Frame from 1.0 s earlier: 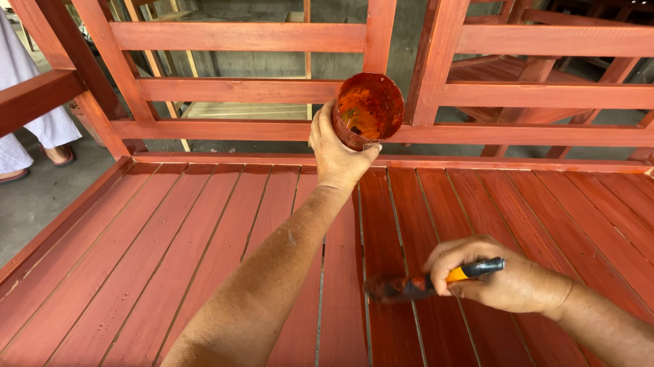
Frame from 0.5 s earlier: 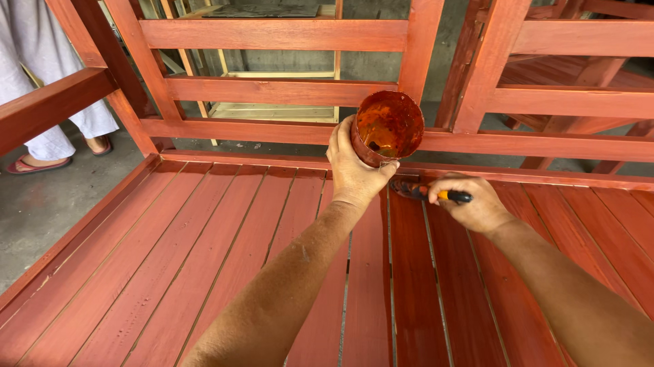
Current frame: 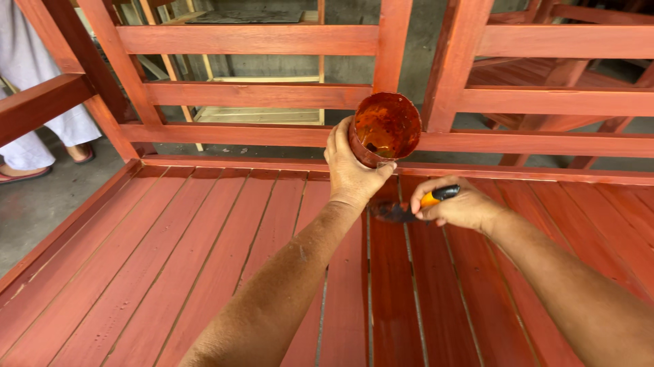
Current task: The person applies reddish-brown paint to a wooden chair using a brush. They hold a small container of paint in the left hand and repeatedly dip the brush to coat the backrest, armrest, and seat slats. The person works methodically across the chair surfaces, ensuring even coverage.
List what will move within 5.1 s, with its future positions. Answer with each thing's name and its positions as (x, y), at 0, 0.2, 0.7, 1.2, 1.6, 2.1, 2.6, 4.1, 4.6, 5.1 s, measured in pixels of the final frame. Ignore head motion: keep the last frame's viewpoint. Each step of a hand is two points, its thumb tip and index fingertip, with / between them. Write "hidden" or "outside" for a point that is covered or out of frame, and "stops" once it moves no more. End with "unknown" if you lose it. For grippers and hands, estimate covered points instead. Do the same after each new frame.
small round paint container: (384, 128) (393, 127) (396, 127) (374, 123) (355, 119) (339, 130) (346, 133) (355, 133) (352, 129) (356, 136)
paintbrush with yellow and black handle: (417, 205) (431, 249) (458, 354) (430, 347) (434, 301) (386, 174) (385, 256) (394, 339) (380, 275) (378, 361)
left hand: (393, 169)/(351, 116) (401, 168)/(358, 114) (406, 170)/(359, 114) (386, 169)/(332, 111) (368, 159)/(314, 105) (350, 165)/(303, 119) (359, 171)/(313, 123) (368, 173)/(321, 123) (363, 168)/(315, 117) (366, 175)/(319, 125)
right hand: (421, 215)/(416, 212) (440, 261)/(436, 258) outside (441, 335)/(433, 326) (446, 295)/(443, 284) (385, 181)/(381, 177) (399, 271)/(397, 270) (418, 360)/(414, 356) (388, 265)/(386, 258) (388, 344)/(382, 336)

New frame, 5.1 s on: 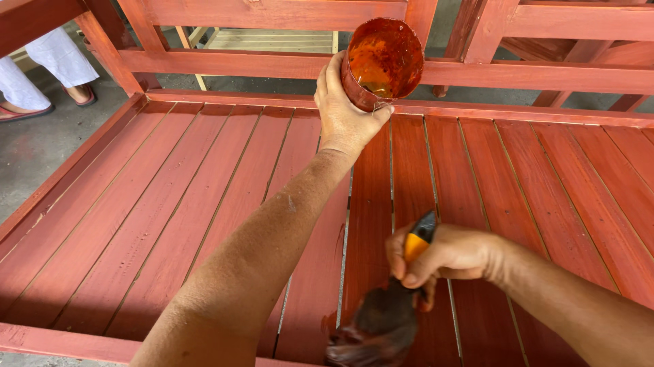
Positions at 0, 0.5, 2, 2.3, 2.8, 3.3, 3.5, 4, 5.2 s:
small round paint container: (383, 63) (374, 65) (342, 72) (360, 73) (361, 62) (352, 54) (348, 57) (328, 62) (329, 49)
paintbrush with yellow and black handle: (399, 294) (414, 190) (387, 117) (416, 143) (426, 235) (407, 189) (353, 278) (364, 190) (359, 226)
left hand: (391, 110)/(342, 49) (386, 110)/(334, 50) (354, 110)/(303, 57) (371, 116)/(321, 60) (374, 110)/(320, 48) (368, 105)/(311, 40) (363, 105)/(304, 42) (343, 104)/(287, 48) (350, 95)/(288, 37)
right hand: (409, 279)/(403, 272) (420, 184)/(418, 175) (392, 124)/(385, 119) (414, 145)/(413, 141) (437, 239)/(437, 234) (405, 189)/(405, 181) (357, 266)/(352, 257) (369, 186)/(368, 176) (372, 241)/(369, 245)

